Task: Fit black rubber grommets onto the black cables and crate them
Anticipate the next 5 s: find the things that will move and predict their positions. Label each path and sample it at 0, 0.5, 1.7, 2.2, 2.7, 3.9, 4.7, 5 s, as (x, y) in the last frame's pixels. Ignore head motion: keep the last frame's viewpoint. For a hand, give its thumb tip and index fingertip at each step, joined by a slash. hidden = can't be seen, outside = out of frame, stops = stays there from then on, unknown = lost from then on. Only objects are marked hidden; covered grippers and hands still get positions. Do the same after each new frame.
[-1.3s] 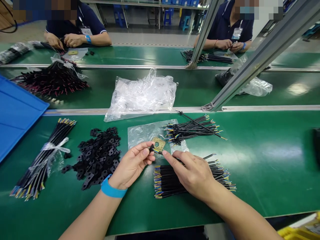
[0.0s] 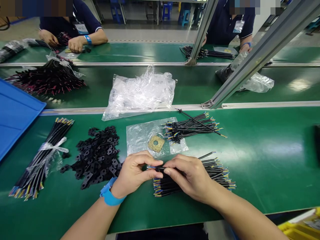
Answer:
black cable: (179, 165) (178, 167) (191, 120) hidden hidden hidden hidden hidden
black cable: hidden hidden hidden hidden hidden hidden (187, 160) (187, 153)
black rubber grommet: hidden hidden hidden hidden hidden (122, 153) (138, 142) (139, 141)
left hand: (165, 174)/(162, 164) (165, 174)/(165, 163) (143, 149)/(139, 138) (124, 141)/(121, 132) (82, 132)/(86, 128) (123, 152)/(124, 150) (136, 143)/(140, 143) (127, 146)/(140, 141)
right hand: (166, 168)/(163, 172) (163, 169)/(163, 172) (187, 117)/(183, 116) (183, 120)/(179, 120) (183, 127)/(178, 122) (174, 171)/(173, 169) (175, 165)/(172, 166) (174, 151)/(168, 152)

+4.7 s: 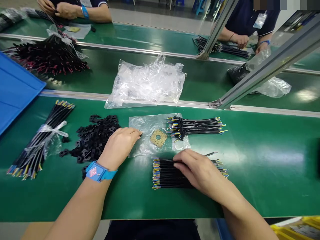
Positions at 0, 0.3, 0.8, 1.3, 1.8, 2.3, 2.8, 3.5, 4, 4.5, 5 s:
black cable: (190, 159) (189, 151) (191, 152) (189, 152) (187, 155) (185, 162) (194, 155) hidden hidden hidden hidden
black rubber grommet: (139, 134) (141, 133) (143, 131) (153, 140) (160, 153) (164, 165) (174, 156) hidden hidden hidden hidden
black rubber grommet: hidden hidden hidden hidden hidden hidden hidden (126, 137) (135, 133) (137, 133) (139, 133)
left hand: (138, 136)/(142, 135) (129, 138)/(142, 134) (143, 134)/(144, 127) (151, 139)/(156, 137) (164, 157)/(164, 149) (166, 170)/(169, 158) (140, 155)/(144, 130) (128, 137)/(125, 141) (135, 134)/(136, 133) (139, 135)/(139, 133) (143, 137)/(139, 127)
right hand: (177, 162)/(173, 163) (176, 148)/(169, 148) (177, 147)/(170, 144) (184, 151)/(172, 146) (178, 156)/(172, 152) (170, 166)/(167, 169) (181, 156)/(173, 154) (176, 169)/(176, 169) (169, 176)/(171, 177) (171, 150)/(169, 151) (175, 148)/(168, 144)

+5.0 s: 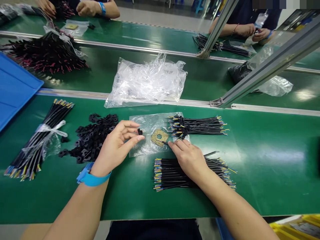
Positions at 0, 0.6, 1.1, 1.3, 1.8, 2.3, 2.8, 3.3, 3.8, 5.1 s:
black cable: (189, 153) (188, 154) (188, 156) (189, 157) (190, 156) (189, 158) (188, 161) (215, 134) (204, 139) (204, 139)
black rubber grommet: (140, 132) (152, 144) (154, 139) (155, 140) (162, 149) (164, 156) (170, 162) (193, 130) (185, 139) hidden
left hand: (144, 136)/(140, 126) (156, 146)/(155, 137) (154, 145)/(154, 135) (153, 145)/(155, 135) (156, 151)/(164, 144) (161, 157)/(164, 154) (165, 164)/(176, 159) (94, 116)/(95, 110) (120, 130)/(117, 131) (131, 133)/(131, 130)
right hand: (176, 147)/(169, 143) (183, 153)/(172, 148) (178, 158)/(168, 151) (178, 157)/(167, 151) (181, 154)/(172, 149) (179, 159)/(172, 156) (173, 161)/(169, 165) (200, 131)/(193, 126) (186, 150)/(186, 147) (176, 143)/(172, 143)

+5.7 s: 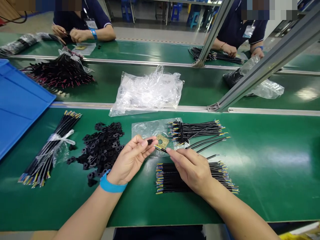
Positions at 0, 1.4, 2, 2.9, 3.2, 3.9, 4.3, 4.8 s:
black cable: (186, 157) (188, 164) (191, 164) (200, 143) (199, 139) stops
black rubber grommet: (150, 142) (166, 160) (171, 163) (183, 143) (181, 141) (182, 139) hidden hidden
left hand: (149, 141)/(142, 145) (166, 164)/(161, 171) (169, 171)/(168, 171) (167, 170)/(166, 165) (166, 170)/(167, 164) (119, 132)/(121, 131) (123, 146)/(121, 143) (120, 144)/(113, 136)
right hand: (176, 156)/(167, 150) (173, 163)/(168, 166) (178, 162)/(176, 164) (186, 145)/(191, 145) (187, 143)/(189, 142) (180, 165)/(178, 167) (178, 166)/(176, 169) (174, 171)/(174, 171)

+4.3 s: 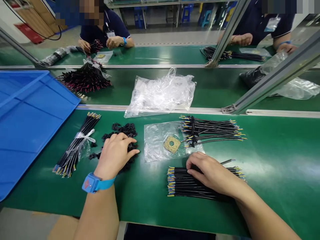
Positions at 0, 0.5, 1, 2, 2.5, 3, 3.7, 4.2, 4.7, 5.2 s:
black cable: hidden hidden hidden (203, 157) (204, 157) (198, 158) (200, 159) (201, 160) (201, 163) (200, 166)
black rubber grommet: hidden hidden hidden hidden (153, 141) (165, 150) (167, 157) (167, 155) (169, 158) (175, 163)
left hand: (136, 146)/(134, 142) (133, 143)/(127, 135) (136, 140)/(134, 132) (154, 149)/(154, 144) (154, 143)/(154, 140) (169, 152)/(166, 147) (170, 161)/(168, 154) (172, 161)/(167, 153) (173, 162)/(168, 156) (177, 167)/(174, 161)
right hand: (189, 169)/(188, 171) (185, 173)/(186, 173) (185, 174)/(183, 174) (188, 153)/(180, 151) (191, 153)/(182, 149) (193, 160)/(183, 155) (193, 161)/(183, 157) (195, 162)/(186, 158) (195, 166)/(186, 160) (193, 171)/(186, 164)

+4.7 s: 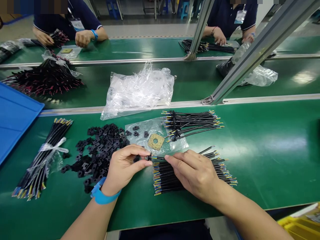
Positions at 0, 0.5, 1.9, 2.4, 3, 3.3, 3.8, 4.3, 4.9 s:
black cable: (182, 157) (182, 161) (192, 134) hidden hidden hidden hidden hidden hidden
black rubber grommet: (150, 158) (156, 162) hidden hidden hidden hidden hidden hidden hidden
black cable: hidden hidden hidden (187, 157) (194, 155) (192, 154) (182, 156) (183, 157) (179, 164)
black rubber grommet: hidden hidden (141, 150) (138, 145) (139, 142) (139, 142) (144, 150) (153, 158) (159, 166)
left hand: (154, 161)/(149, 156) (159, 165)/(155, 160) (142, 150)/(142, 147) (141, 146)/(136, 147) (141, 145)/(141, 138) (142, 146)/(139, 141) (148, 152)/(144, 148) (155, 161)/(151, 155) (159, 167)/(160, 164)
right hand: (175, 162)/(167, 157) (174, 167)/(165, 162) (175, 158)/(175, 157) (172, 157)/(169, 157) (174, 151)/(167, 148) (174, 151)/(165, 146) (173, 157)/(161, 150) (172, 159)/(161, 155) (165, 167)/(162, 168)

